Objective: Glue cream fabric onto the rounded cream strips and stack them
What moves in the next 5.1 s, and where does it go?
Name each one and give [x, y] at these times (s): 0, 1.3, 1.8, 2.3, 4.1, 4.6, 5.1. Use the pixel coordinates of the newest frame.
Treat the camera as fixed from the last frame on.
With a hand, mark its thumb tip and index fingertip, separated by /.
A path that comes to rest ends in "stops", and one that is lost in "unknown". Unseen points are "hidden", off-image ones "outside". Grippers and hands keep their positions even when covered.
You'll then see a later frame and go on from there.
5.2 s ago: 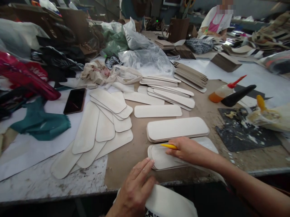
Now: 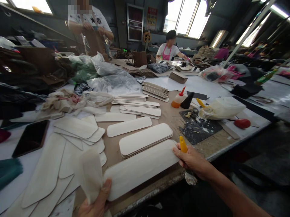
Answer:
yellow-handled glue brush: [185, 154] [194, 133] [194, 147] [168, 161] [160, 179] [167, 184] [177, 170]
bundle of cream fabric strips: [91, 178] [119, 182] [125, 194] [130, 208] hidden hidden [130, 208]
rounded cream strip with tan back: [143, 169] [136, 126] stops
left hand: [108, 177]/[106, 185] [116, 190]/[116, 186] unknown
right hand: [170, 148]/[176, 155] [182, 123]/[179, 131] [178, 144]/[182, 151] [161, 156]/[161, 158] [159, 178]/[151, 174] [169, 177]/[159, 173] [175, 168]/[166, 165]

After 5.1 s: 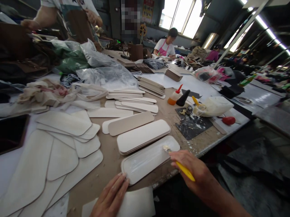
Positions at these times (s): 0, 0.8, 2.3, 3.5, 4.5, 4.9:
yellow-handled glue brush: [179, 165] [173, 158] [193, 161] [146, 181] [138, 181] [167, 164]
bundle of cream fabric strips: [132, 204] [129, 206] [114, 200] [107, 204] [97, 203] [98, 204]
thin cream fabric strip: hidden hidden hidden [127, 186] [128, 213] [154, 184]
left hand: [121, 203]/[128, 181] [115, 200]/[127, 181] [112, 199]/[118, 192] [132, 203]/[135, 198] [114, 194]/[123, 192] unknown
right hand: [177, 163]/[168, 160] [165, 160]/[161, 157] [188, 156]/[183, 168] [129, 191]/[137, 192] [124, 187]/[135, 196] [153, 165]/[156, 168]

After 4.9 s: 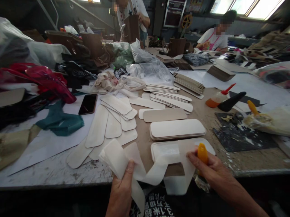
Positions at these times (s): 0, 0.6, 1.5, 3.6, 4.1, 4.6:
yellow-handled glue brush: [202, 160] [183, 154] [168, 148] [209, 143] [210, 143] [219, 152]
bundle of cream fabric strips: [137, 164] [136, 166] [168, 180] hidden hidden hidden
thin cream fabric strip: [184, 172] [202, 173] [181, 152] [176, 152] stops
right hand: [187, 155]/[186, 161] [174, 155]/[183, 164] [165, 149]/[169, 154] [206, 144]/[207, 146] [206, 143]/[210, 146] [214, 148]/[210, 150]

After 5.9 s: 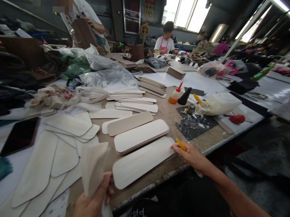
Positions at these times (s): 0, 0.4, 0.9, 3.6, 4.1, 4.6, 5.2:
yellow-handled glue brush: [184, 148] [184, 146] [187, 148] [202, 100] [228, 105] [180, 143] [156, 159]
bundle of cream fabric strips: hidden [101, 173] [91, 175] hidden hidden [124, 213] [122, 211]
thin cream fabric strip: [145, 162] [147, 161] [143, 161] [132, 124] stops
rounded cream strip: [145, 162] [147, 161] [143, 161] [132, 124] stops
right hand: [174, 145]/[172, 149] [175, 144]/[173, 145] [173, 141]/[176, 145] [200, 106]/[199, 105] [229, 100]/[227, 107] [177, 139]/[178, 140] [150, 157]/[154, 157]

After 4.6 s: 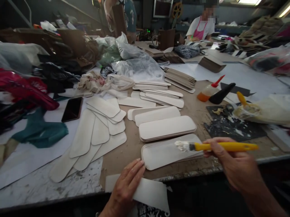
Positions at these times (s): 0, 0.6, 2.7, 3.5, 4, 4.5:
yellow-handled glue brush: [215, 146] [183, 156] [187, 171] [220, 152] [209, 155] [225, 165]
bundle of cream fabric strips: [146, 192] [144, 190] [144, 190] [146, 190] [140, 184] [133, 177]
right hand: [213, 141]/[211, 142] [178, 152]/[180, 153] [183, 169]/[177, 164] [217, 150]/[215, 151] [204, 154]/[201, 154] [214, 157]/[203, 163]

